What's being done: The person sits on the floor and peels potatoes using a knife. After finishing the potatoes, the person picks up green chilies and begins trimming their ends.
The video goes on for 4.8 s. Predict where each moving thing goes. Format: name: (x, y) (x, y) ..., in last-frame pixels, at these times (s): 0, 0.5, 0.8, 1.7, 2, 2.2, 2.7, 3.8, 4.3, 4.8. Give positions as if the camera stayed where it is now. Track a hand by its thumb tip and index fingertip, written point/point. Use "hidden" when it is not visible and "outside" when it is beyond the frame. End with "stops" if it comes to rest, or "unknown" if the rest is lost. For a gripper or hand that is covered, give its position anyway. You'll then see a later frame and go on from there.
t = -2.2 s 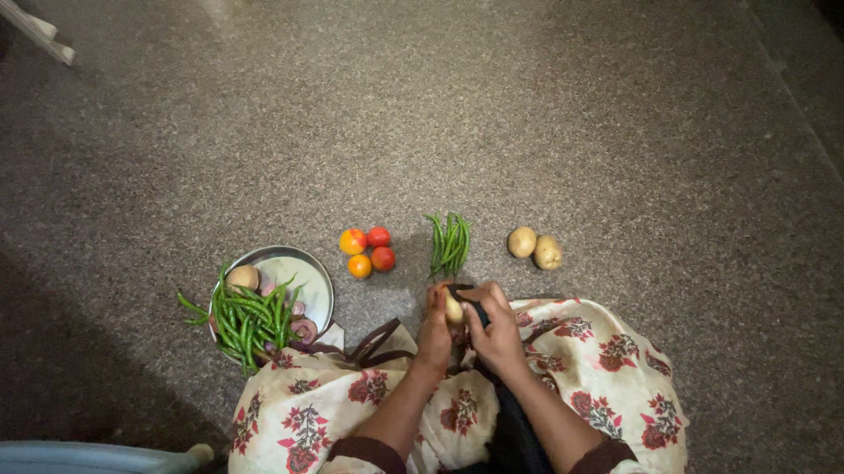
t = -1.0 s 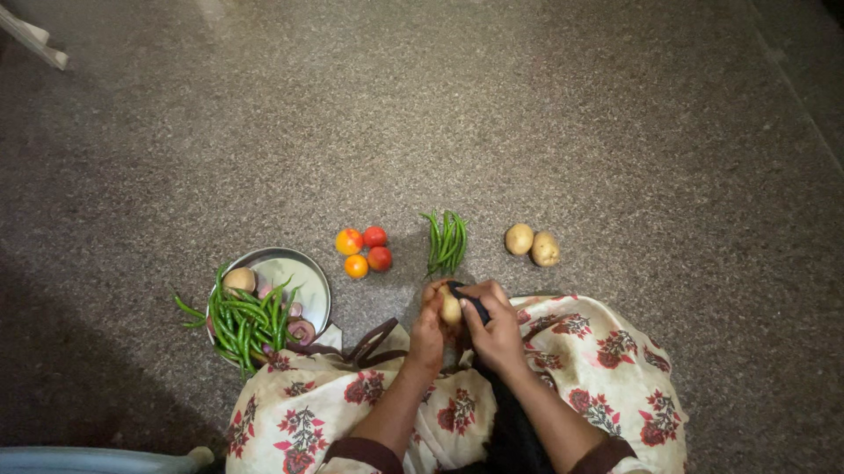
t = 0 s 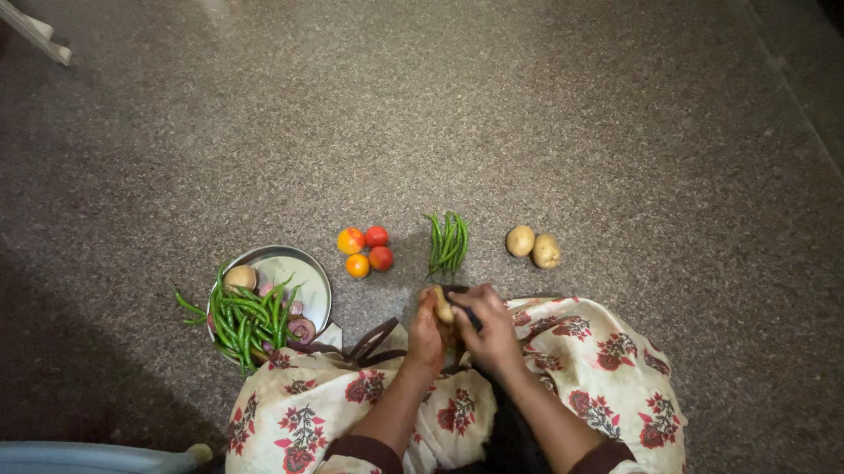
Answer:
light brown potato: (443, 307) (446, 303) (440, 303) (447, 306) (441, 287) (444, 304) (438, 296) (443, 289) (440, 302) (443, 302)
black cloth: (467, 308) (475, 306) (465, 306) (470, 306) (449, 296) (469, 303) (451, 298) (449, 299) (460, 299) (467, 303)

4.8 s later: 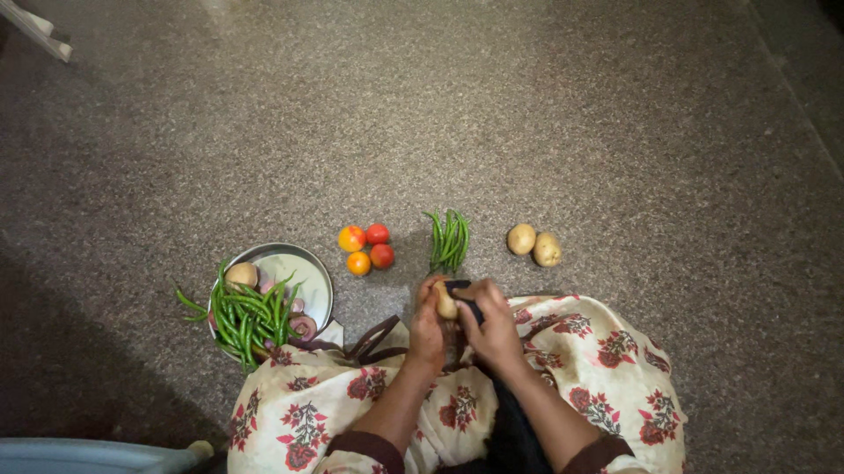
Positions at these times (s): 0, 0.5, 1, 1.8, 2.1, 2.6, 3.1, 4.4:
light brown potato: (444, 302) (443, 285) (447, 303) (449, 307) (450, 305) (448, 306) (448, 306) (439, 294)
black cloth: (468, 303) (449, 295) (475, 302) (475, 304) (478, 302) (468, 305) (477, 302) (448, 292)
right hand: (460, 304)/(461, 292) (448, 316)/(447, 301) (462, 298)/(464, 288) (463, 301)/(461, 289) (464, 296)/(464, 287) (457, 305)/(454, 291) (466, 296)/(465, 289) (451, 316)/(445, 298)

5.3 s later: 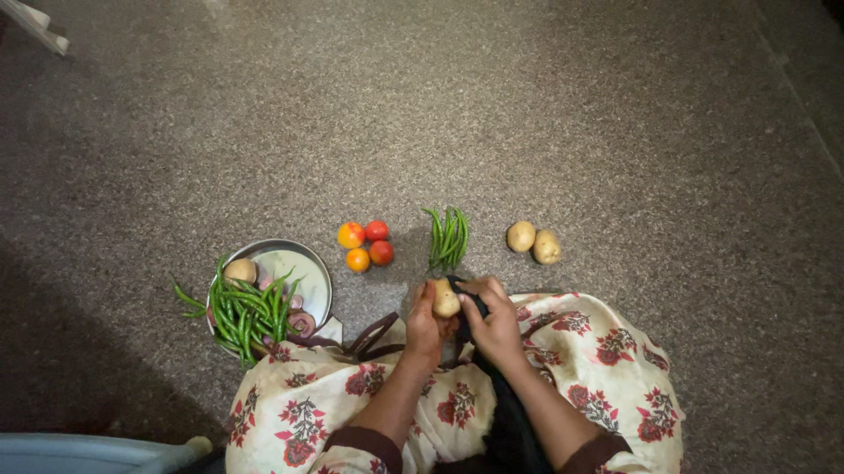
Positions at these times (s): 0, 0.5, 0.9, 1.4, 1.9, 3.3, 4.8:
black cloth: (475, 302) (451, 292) (476, 304) (450, 292) (474, 303) (454, 290) (452, 291)
right hand: (461, 298)/(461, 286) (453, 315)/(448, 297) (463, 301)/(462, 292) (453, 314)/(448, 296) (461, 300)/(456, 289) (461, 308)/(454, 295) (459, 312)/(452, 298)

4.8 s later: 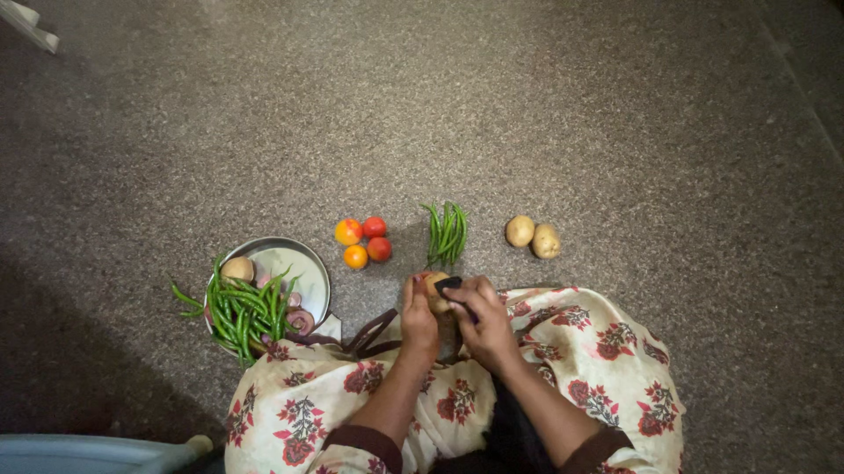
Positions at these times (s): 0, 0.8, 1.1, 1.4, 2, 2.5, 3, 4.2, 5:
light brown potato: (437, 292) (451, 294) (454, 292) (444, 291) (454, 299) (438, 280) (454, 305) (435, 281) (436, 281)
black cloth: (450, 286) (475, 312) (477, 313) (464, 293) (478, 311) (445, 294) (478, 311) (442, 290) (441, 291)
left hand: (414, 281)/(432, 276) (434, 281)/(441, 280) (447, 284)/(448, 274) (426, 278)/(440, 269) (441, 283)/(451, 276) (419, 279)/(435, 274) (445, 289)/(455, 282) (410, 278)/(439, 280) (410, 278)/(438, 279)
right hand: (456, 307)/(450, 293) (474, 288)/(468, 281) (471, 288)/(468, 283) (458, 299)/(453, 285) (469, 290)/(465, 282) (451, 314)/(444, 297) (468, 289)/(462, 281) (449, 314)/(440, 298) (451, 314)/(441, 299)

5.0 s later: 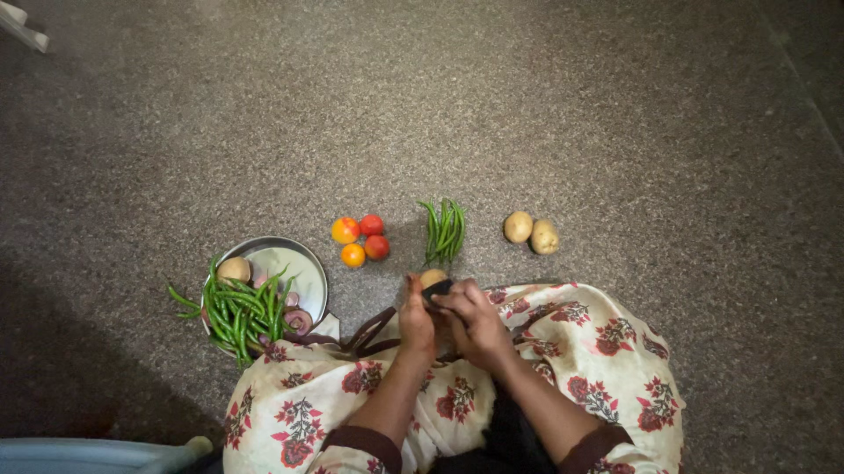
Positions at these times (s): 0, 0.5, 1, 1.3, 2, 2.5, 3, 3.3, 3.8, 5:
light brown potato: (433, 279) (443, 295) (435, 279) (445, 300) (437, 281) (446, 301) (441, 298) (445, 294) (437, 287) (444, 293)
black cloth: (438, 290) (470, 294) (441, 288) (473, 297) (441, 288) (473, 294) (459, 290) (473, 292) (449, 286) (476, 291)
left hand: (406, 277)/(435, 278) (419, 279)/(444, 281) (411, 278)/(434, 275) (424, 281)/(443, 277) (412, 280)/(433, 277) (426, 280)/(444, 275) stops
right hand: (448, 312)/(437, 297) (459, 290)/(455, 281) (446, 313)/(439, 297) (460, 295)/(456, 281) (445, 311)/(439, 296) (461, 292)/(458, 278) (456, 301)/(451, 286) (463, 286)/(463, 279) (453, 305)/(448, 291) (464, 285)/(464, 277)

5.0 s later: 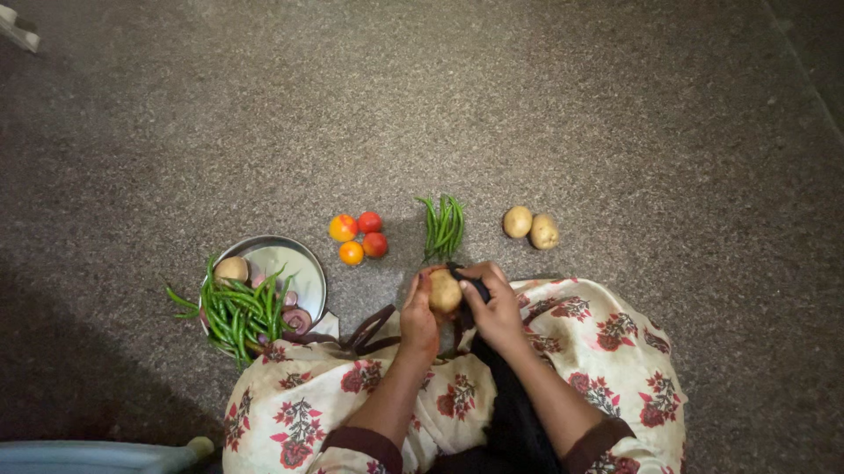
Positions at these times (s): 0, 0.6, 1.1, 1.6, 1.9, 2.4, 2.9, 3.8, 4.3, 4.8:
black cloth: (475, 288) (444, 284) (453, 283) (471, 290) (464, 289) (467, 289) (444, 286) (455, 284) stops
right hand: (463, 283)/(463, 275) (448, 304)/(445, 290) (455, 302)/(450, 286) (460, 289)/(458, 278) (458, 297)/(453, 281) (460, 293)/(456, 279) (445, 305)/(443, 291) (456, 299)/(450, 283) stops

